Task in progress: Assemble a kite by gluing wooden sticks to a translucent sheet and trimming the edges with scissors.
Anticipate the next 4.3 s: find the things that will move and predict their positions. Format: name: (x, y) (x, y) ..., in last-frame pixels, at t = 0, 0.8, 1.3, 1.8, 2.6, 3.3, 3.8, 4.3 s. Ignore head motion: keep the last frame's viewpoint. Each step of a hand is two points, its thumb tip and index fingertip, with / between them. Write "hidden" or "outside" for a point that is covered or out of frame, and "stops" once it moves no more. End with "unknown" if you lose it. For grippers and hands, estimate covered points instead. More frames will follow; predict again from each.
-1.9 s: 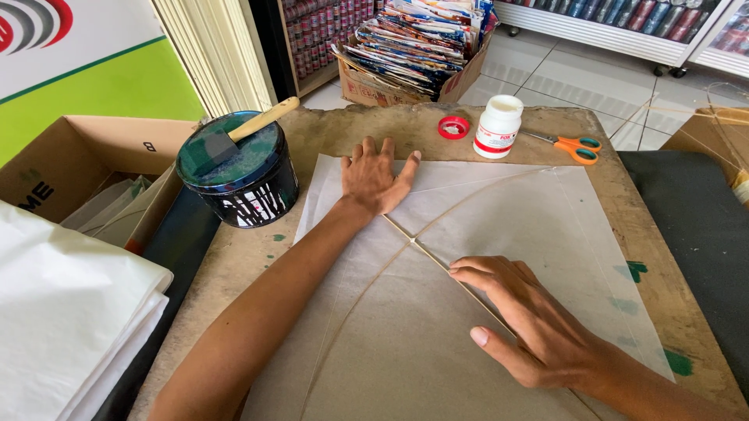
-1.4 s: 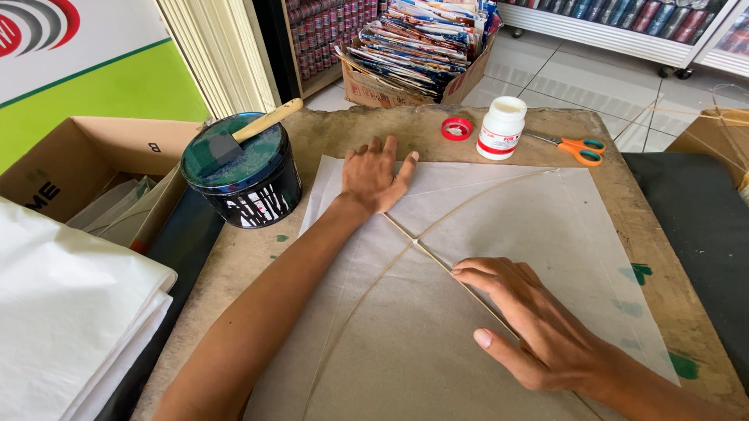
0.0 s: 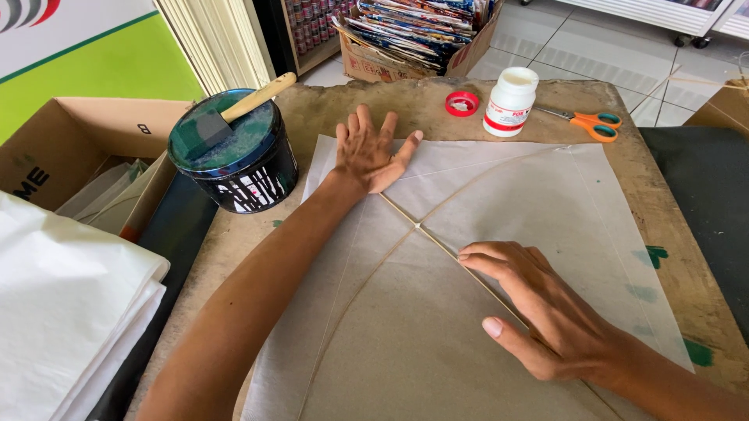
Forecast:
left hand: (420, 133)/(391, 134) (423, 131)/(393, 133) (425, 135)/(396, 126) (384, 151)/(384, 153) (429, 210)/(433, 203) (409, 238)/(418, 230) (409, 238)/(418, 234) (407, 218)/(422, 215)
right hand: (489, 321)/(461, 265) (520, 271)/(490, 229) (517, 252)/(494, 214) (516, 254)/(495, 219) (492, 259)/(487, 231) (485, 262)/(491, 241) (491, 257)/(503, 248) (499, 255)/(501, 256)

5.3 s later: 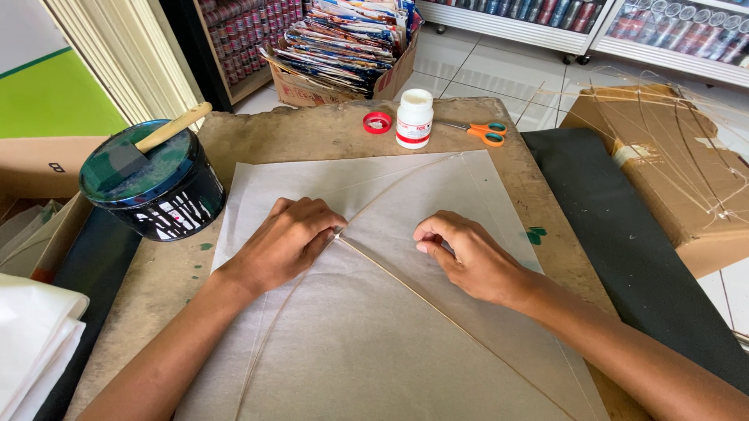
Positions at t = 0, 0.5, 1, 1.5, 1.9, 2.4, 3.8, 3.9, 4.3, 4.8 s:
translucent kite sheet with stick frame: (376, 287) (375, 286) (374, 290) (376, 290) (374, 293) (361, 306) stops
orange-handled scissors: (479, 131) (479, 131) (479, 131) (479, 131) (479, 131) (469, 147) (473, 207) (468, 209) (447, 241) (441, 241)
left hand: (331, 233)/(342, 232) (328, 234)/(338, 233) (325, 237)/(339, 232) (326, 241)/(337, 234) (325, 242)/(334, 239) (405, 182)/(420, 173) (397, 176)/(390, 167) (373, 183)/(369, 183) (373, 198)/(365, 194) (372, 200)/(369, 201)
right hand: (423, 245)/(418, 242) (425, 249)/(420, 240) (427, 249)/(425, 244) (423, 237)/(427, 242) (449, 184)/(466, 200) (482, 162)/(485, 156) (485, 225)/(480, 197) (481, 229)/(474, 200) (462, 265)/(443, 234) (454, 268)/(441, 234)

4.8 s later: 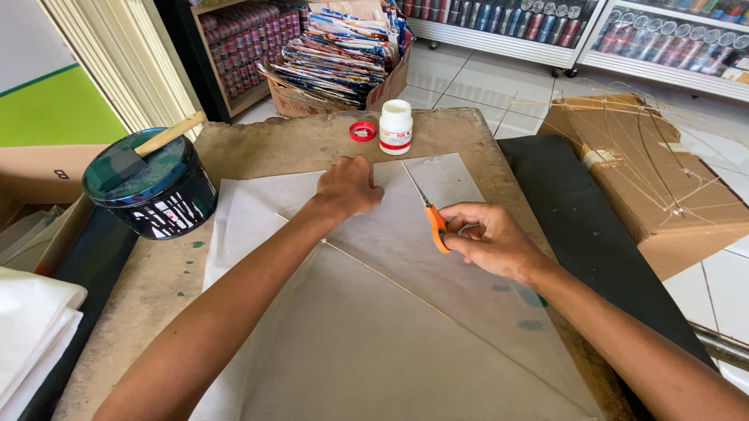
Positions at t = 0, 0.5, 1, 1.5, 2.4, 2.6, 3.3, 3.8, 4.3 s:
translucent kite sheet with stick frame: (365, 283) (378, 290) (380, 287) (353, 300) (353, 300) (353, 300) (353, 300) (353, 300) (358, 295)
orange-handled scissors: (432, 214) (437, 211) (439, 215) (443, 197) (464, 108) (471, 107) (485, 109) (482, 111) (437, 187)
white glue jar with red label: (396, 126) (396, 126) (396, 126) (398, 124) (421, 114) (429, 112) (443, 117) (437, 116) (430, 124)
left hand: (373, 191)/(370, 191) (372, 198)/(370, 199) (385, 184)/(374, 183) (411, 154)/(381, 128) (438, 141)/(417, 119) (442, 140)/(423, 117) (454, 143)/(434, 117) (448, 146)/(431, 115) (361, 197)/(354, 198)
right hand: (446, 245)/(434, 216) (450, 242)/(439, 216) (450, 244)/(442, 216) (443, 228)/(448, 200) (451, 118)/(461, 116) (457, 117)/(467, 115) (468, 121)/(477, 120) (466, 125)/(476, 121) (441, 217)/(443, 193)

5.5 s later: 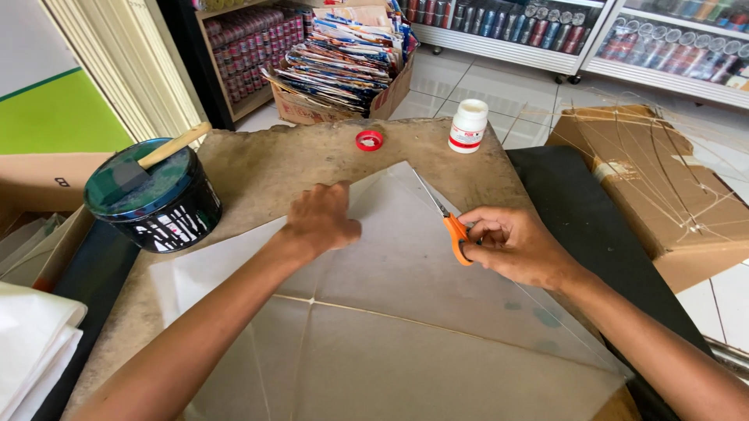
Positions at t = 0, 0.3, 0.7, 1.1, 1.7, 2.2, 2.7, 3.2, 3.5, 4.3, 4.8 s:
translucent kite sheet with stick frame: (377, 311) (374, 309) (368, 310) (366, 315) (362, 321) (362, 321) (362, 321) (362, 321) (367, 336) (376, 347) (374, 343)
orange-handled scissors: (451, 223) (454, 222) (456, 222) (454, 225) (448, 218) (433, 215) (428, 217) (431, 217) (428, 218) (435, 210) (451, 208)
left hand: (339, 221)/(340, 210) (315, 237)/(315, 216) (299, 249)/(298, 218) (291, 249)/(289, 231) (353, 222)/(353, 218) (398, 209)/(404, 198) (401, 203)/(403, 197) (420, 254)/(403, 258) (432, 276)/(415, 290) (437, 280)/(421, 294) (418, 246)/(418, 248)
right hand: (465, 255)/(453, 228) (466, 250)/(457, 224) (468, 250)/(458, 224) (469, 254)/(459, 227) (458, 242)/(455, 212) (439, 240)/(433, 213) (433, 244)/(426, 215) (434, 244)/(427, 217) (434, 243)/(426, 216) (437, 237)/(430, 207) (456, 235)/(451, 207)

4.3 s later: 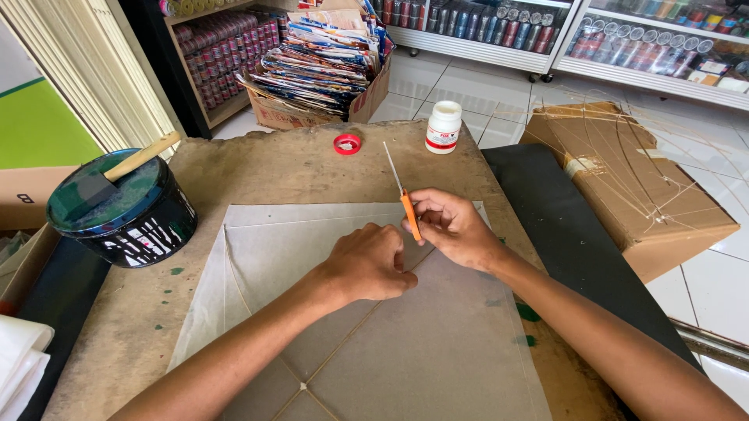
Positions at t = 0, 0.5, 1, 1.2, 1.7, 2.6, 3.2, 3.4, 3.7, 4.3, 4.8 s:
translucent kite sheet with stick frame: (353, 337) (352, 334) (337, 338) (339, 336) (344, 329) (333, 337) (335, 338) (337, 338) (342, 329) (339, 327) (334, 327)
orange-handled scissors: (406, 202) (422, 200) (449, 183) (451, 183) (455, 181) (440, 184) (434, 190) (439, 185) (453, 180) (470, 160) (463, 165)
left hand: (409, 269)/(395, 283) (391, 238)/(391, 240) (396, 201)/(395, 200) (396, 206)/(395, 201) (393, 205)/(393, 202) (397, 207)/(395, 204) (398, 208)/(396, 204) (399, 209)/(396, 204) (397, 211)/(394, 206) (396, 210)/(395, 204) (400, 211)/(391, 211)
right hand: (410, 228)/(401, 201) (427, 226)/(422, 200) (450, 208)/(445, 181) (449, 207)/(449, 177) (446, 204)/(455, 175) (433, 208)/(436, 178) (431, 206)/(428, 181) (441, 202)/(435, 175) (452, 202)/(448, 176) (458, 177)/(461, 161) (449, 190)/(449, 171)

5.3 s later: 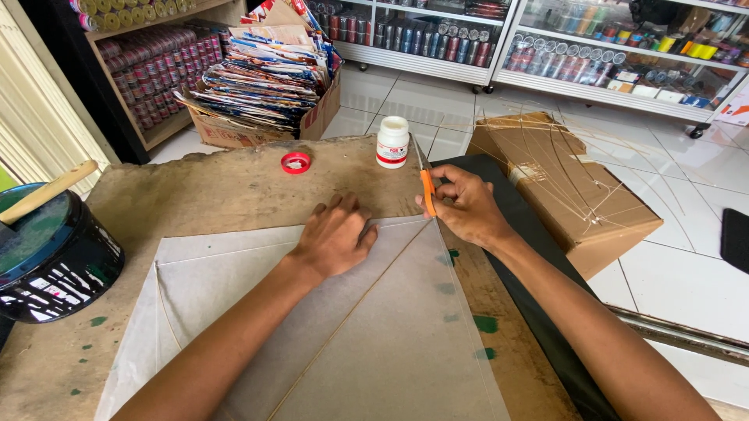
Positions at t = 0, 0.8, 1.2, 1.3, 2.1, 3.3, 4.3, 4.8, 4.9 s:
orange-handled scissors: (425, 180) (422, 190) (408, 202) (408, 204) (411, 201) (410, 202) (324, 206) (297, 208) (299, 209)
left hand: (374, 230)/(365, 224) (376, 230)/(372, 219) (377, 229)/(375, 217) (377, 230)/(376, 218) (371, 226)/(375, 217) (270, 235)/(271, 230) (225, 236)/(234, 227) (204, 240)/(212, 233) (192, 241)/(202, 237)
right hand: (418, 202)/(414, 177) (409, 212)/(410, 192) (407, 221)/(399, 197) (409, 223)/(399, 198) (410, 221)/(403, 194) (413, 223)/(409, 197) (319, 226)/(322, 198) (300, 227)/(297, 202) (302, 228)/(299, 202)

